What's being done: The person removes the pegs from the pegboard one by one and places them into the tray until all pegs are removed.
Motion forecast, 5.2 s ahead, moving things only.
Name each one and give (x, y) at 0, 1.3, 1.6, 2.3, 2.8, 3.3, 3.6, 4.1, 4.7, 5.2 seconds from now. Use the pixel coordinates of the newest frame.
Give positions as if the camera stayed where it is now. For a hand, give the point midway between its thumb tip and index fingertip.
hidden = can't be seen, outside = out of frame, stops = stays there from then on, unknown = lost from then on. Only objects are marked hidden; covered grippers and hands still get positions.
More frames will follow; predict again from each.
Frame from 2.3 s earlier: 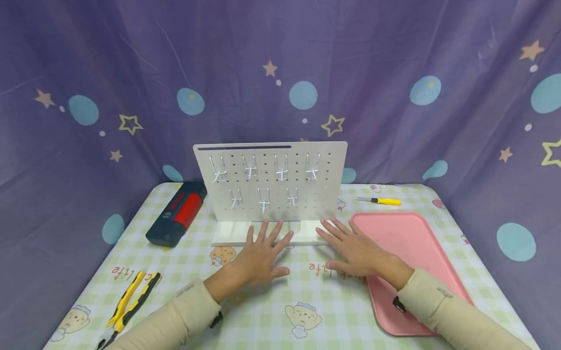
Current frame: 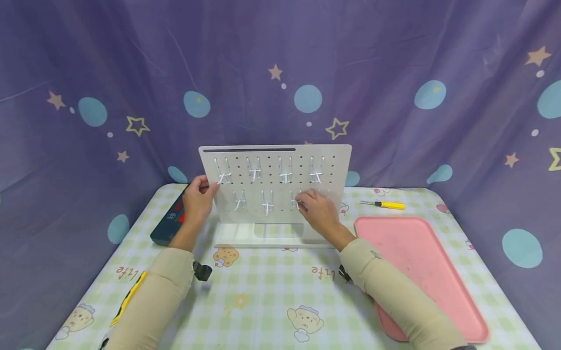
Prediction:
white wire peg hook: (295, 200) (295, 201) (300, 202) (334, 209) (360, 225) (368, 230) stops
right hand: (291, 201) (291, 202) (296, 204) (329, 213) (354, 223) (364, 229) (364, 230) (366, 229) (360, 207) (315, 209)

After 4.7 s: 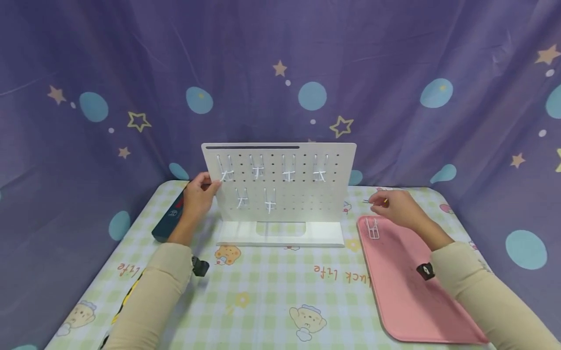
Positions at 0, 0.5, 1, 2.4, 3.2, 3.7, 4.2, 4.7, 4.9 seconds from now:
white wire peg hook: (270, 201) (270, 201) (270, 201) (269, 201) (270, 203) (288, 207) (310, 212) (340, 209) (353, 207)
right hand: (363, 206) (318, 208) (285, 211) (264, 205) (265, 206) (283, 210) (305, 216) (334, 213) (348, 210)

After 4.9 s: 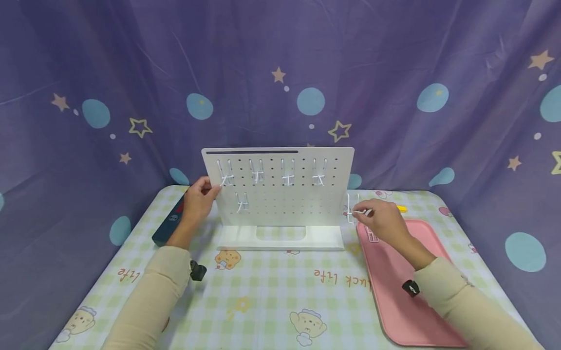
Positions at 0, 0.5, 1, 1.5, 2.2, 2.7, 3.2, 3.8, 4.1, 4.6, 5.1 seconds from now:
white wire peg hook: (352, 210) (384, 209) (393, 229) (392, 236) stops
right hand: (347, 213) (379, 212) (388, 230) (387, 236) (389, 234) (397, 214) (362, 212) (297, 217) (269, 215) (242, 207) (235, 207)

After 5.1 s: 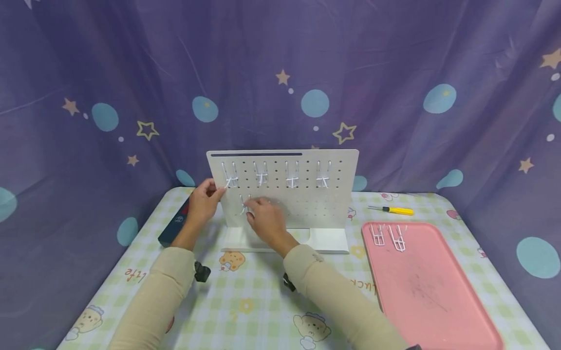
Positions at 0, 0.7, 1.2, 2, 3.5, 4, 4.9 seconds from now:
white wire peg hook: (245, 205) (245, 205) (245, 205) (246, 207) (335, 220) (387, 217) (417, 229)
right hand: (239, 209) (238, 206) (238, 206) (240, 208) (328, 222) (379, 217) (409, 229)

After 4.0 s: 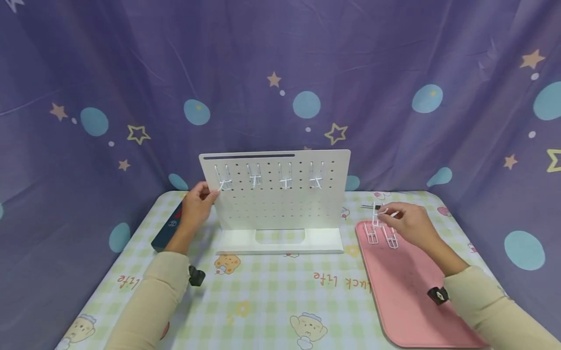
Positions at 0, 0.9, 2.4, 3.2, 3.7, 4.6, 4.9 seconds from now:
white wire peg hook: (379, 215) (409, 226) (406, 232) stops
right hand: (372, 215) (401, 227) (404, 209) (344, 187) (316, 182) (311, 179) (311, 179)

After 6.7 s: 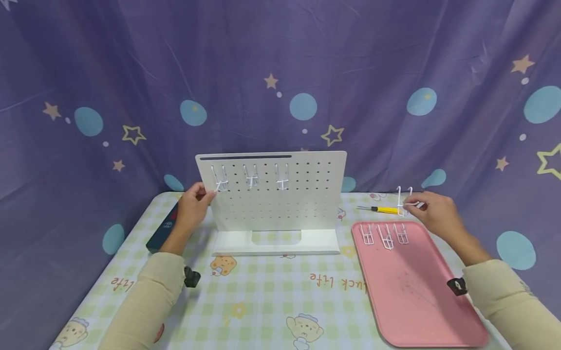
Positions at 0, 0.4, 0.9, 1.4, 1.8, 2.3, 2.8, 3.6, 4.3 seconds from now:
white wire peg hook: (404, 203) (422, 216) (420, 236) (419, 240) stops
right hand: (398, 207) (416, 220) (415, 236) (413, 240) (414, 242) (418, 240) (420, 219) (347, 191) (294, 183)

